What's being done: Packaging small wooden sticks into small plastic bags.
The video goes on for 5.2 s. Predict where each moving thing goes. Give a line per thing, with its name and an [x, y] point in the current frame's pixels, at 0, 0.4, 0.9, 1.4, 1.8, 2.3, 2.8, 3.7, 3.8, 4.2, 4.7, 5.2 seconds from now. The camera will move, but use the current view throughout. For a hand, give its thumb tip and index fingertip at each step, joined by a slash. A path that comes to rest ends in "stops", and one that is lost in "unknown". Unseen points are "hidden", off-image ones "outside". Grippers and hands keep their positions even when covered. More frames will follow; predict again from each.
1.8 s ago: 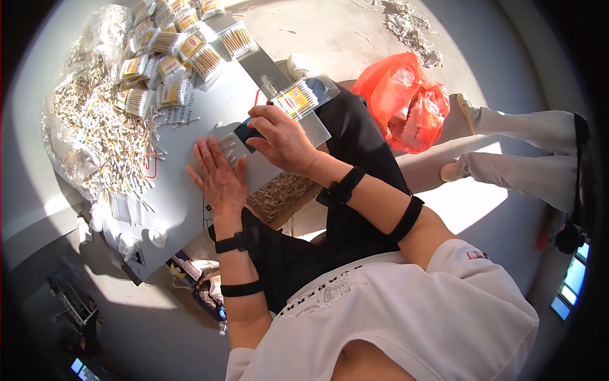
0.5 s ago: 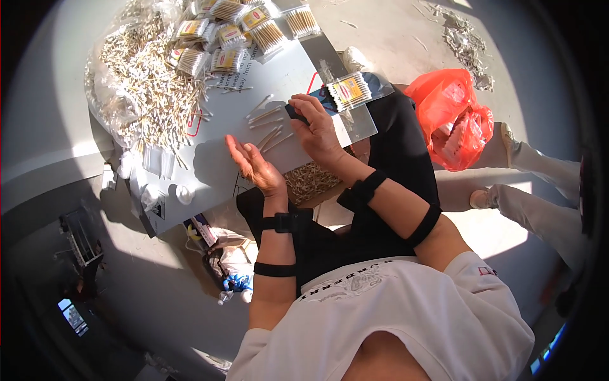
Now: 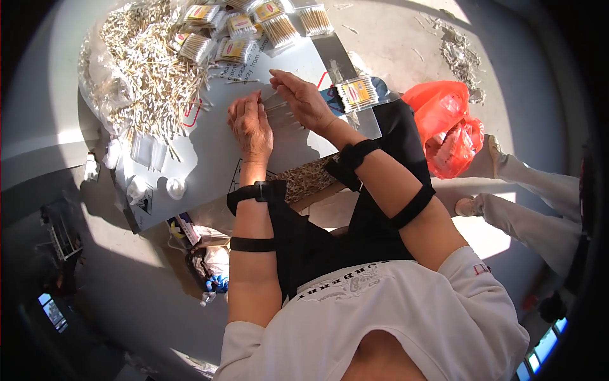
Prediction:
row of wooden cotton swabs: [279, 110] [281, 120] [275, 122] [274, 123] [286, 113] [278, 125] stops
left hand: [260, 105]/[257, 91] [253, 111]/[245, 97] [259, 142]/[256, 127] [262, 136]/[258, 120] [294, 125]/[273, 96] [277, 131]/[248, 110] [203, 130]/[194, 119] [215, 137]/[202, 126] [214, 137]/[202, 126] [212, 137]/[202, 124] [215, 132]/[205, 121] [217, 135]/[207, 122]
right hand: [281, 86]/[274, 70] [294, 94]/[291, 78] [293, 119]/[289, 116] [288, 118]/[291, 115] [297, 98]/[290, 83] [268, 88]/[268, 74] [207, 105]/[215, 96] [233, 88]/[227, 86] [240, 88]/[234, 87] [226, 76]/[229, 74] [213, 57]/[216, 59] [278, 124]/[278, 119]

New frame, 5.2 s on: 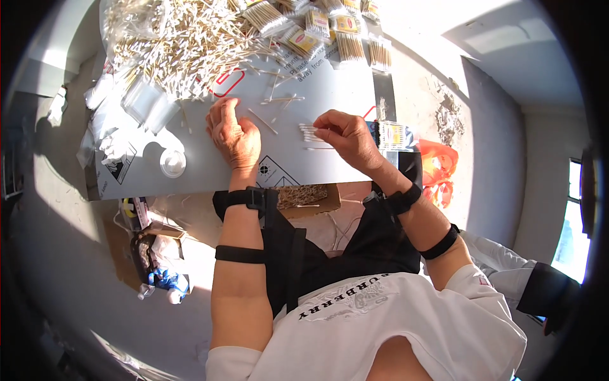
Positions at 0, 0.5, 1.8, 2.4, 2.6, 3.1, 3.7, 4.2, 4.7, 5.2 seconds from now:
small bunch of wooden cotton swabs: [276, 97] [280, 95] [283, 94] [288, 100] [285, 99] [284, 89] [295, 84] [296, 89] [301, 93] [299, 88]
left hand: [238, 119]/[236, 100] [256, 123]/[253, 115] [251, 121]/[248, 111] [265, 121]/[253, 122] [286, 120]/[258, 120] [275, 130]/[266, 126] [289, 113]/[285, 89] [291, 119]/[291, 93] [296, 114]/[288, 87] [288, 102]/[286, 77]
right hand: [317, 134]/[317, 130] [291, 95]/[296, 88] [291, 77]/[293, 65] [302, 95]/[307, 82] [296, 98]/[299, 89] [300, 99]/[305, 93] [309, 92]/[312, 86] [308, 93]/[313, 94] [315, 119]/[318, 112] [310, 95]/[316, 92]

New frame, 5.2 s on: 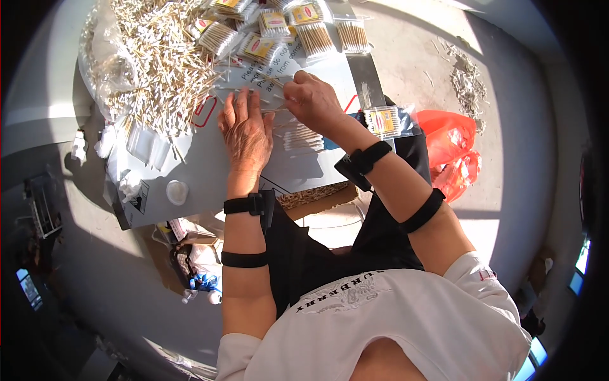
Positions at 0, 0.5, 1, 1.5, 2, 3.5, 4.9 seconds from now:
small bunch of wooden cotton swabs: [272, 98] [265, 108] [265, 109] [272, 109] [266, 106] [266, 99] [267, 98]
left hand: [267, 113]/[257, 90] [237, 107]/[236, 90] [235, 128]/[235, 118] [267, 132]/[241, 108] [271, 136]/[244, 108] [244, 144]/[244, 138] [231, 139]/[230, 135]
right hand: [287, 100]/[292, 96] [273, 82]/[276, 77] [286, 97]/[288, 95] [300, 100]/[297, 97] [274, 77]/[267, 74] [295, 109]/[299, 108] [293, 111]/[298, 107]

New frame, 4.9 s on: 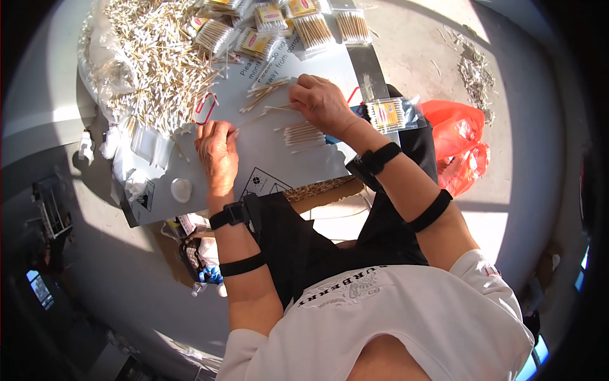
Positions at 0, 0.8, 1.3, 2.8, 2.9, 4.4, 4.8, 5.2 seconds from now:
row of wooden cotton swabs: [304, 136] [304, 136] [304, 136] [308, 130] [308, 131] [303, 122] stops
small bunch of wooden cotton swabs: [266, 92] [270, 84] [267, 85] [287, 93] stops
left hand: [233, 135]/[231, 131] [275, 115]/[267, 96] [281, 102]/[246, 80] [297, 105]/[260, 78] [305, 110]/[268, 79] [259, 114]/[239, 99] [293, 109]/[262, 81] [316, 136]/[285, 101]
right hand: [294, 105]/[298, 101] [290, 83]/[287, 76] [271, 74]/[268, 67] [309, 65]/[295, 59] [312, 64]/[298, 59] [322, 80]/[311, 68] [322, 76]/[315, 64] [338, 116]/[338, 108]

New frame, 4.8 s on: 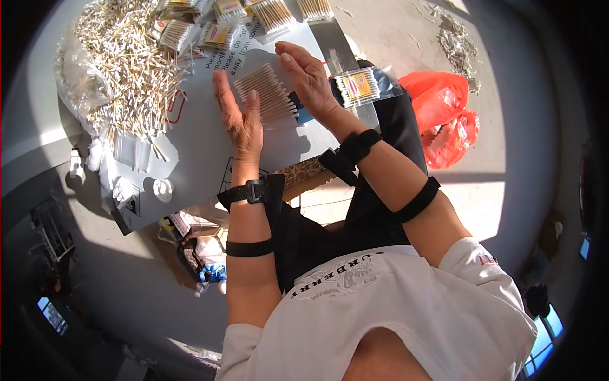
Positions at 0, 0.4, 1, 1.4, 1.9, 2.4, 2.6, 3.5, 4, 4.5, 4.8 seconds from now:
row of wooden cotton swabs: [271, 103] [274, 102] [277, 111] stops
left hand: [259, 92]/[227, 70] [290, 118]/[252, 86] [296, 132]/[264, 101] stops
right hand: [286, 55]/[280, 45] [309, 94]/[308, 85] [299, 118]/[296, 114] [293, 105]/[291, 98] [299, 117]/[296, 112] [295, 106]/[291, 100] [294, 106]/[291, 102] [289, 101]/[287, 99] [283, 90]/[280, 86] [283, 90]/[281, 87] [278, 85]/[277, 83]

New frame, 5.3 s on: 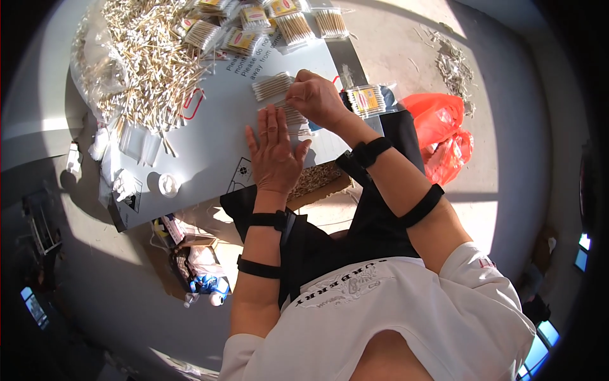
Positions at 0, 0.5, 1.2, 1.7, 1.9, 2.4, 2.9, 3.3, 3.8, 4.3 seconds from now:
row of wooden cotton swabs: [291, 118] [295, 118] [300, 114] [315, 110] stops
left hand: [306, 140]/[279, 110] [307, 140]/[281, 110] [288, 108]/[272, 89] [321, 122]/[297, 90] [322, 127]/[301, 95] [321, 130]/[302, 96] [295, 106]/[273, 84] [293, 96]/[285, 79] [314, 129]/[294, 97] [301, 120]/[294, 92]
right hand: [290, 101]/[291, 98] [268, 79]/[268, 68] [314, 92]/[309, 78] [327, 111]/[320, 80] [326, 122]/[313, 96] [339, 103]/[336, 85] [337, 91]/[332, 77] [329, 86]/[323, 74] [335, 143]/[328, 142] [321, 135]/[308, 129]

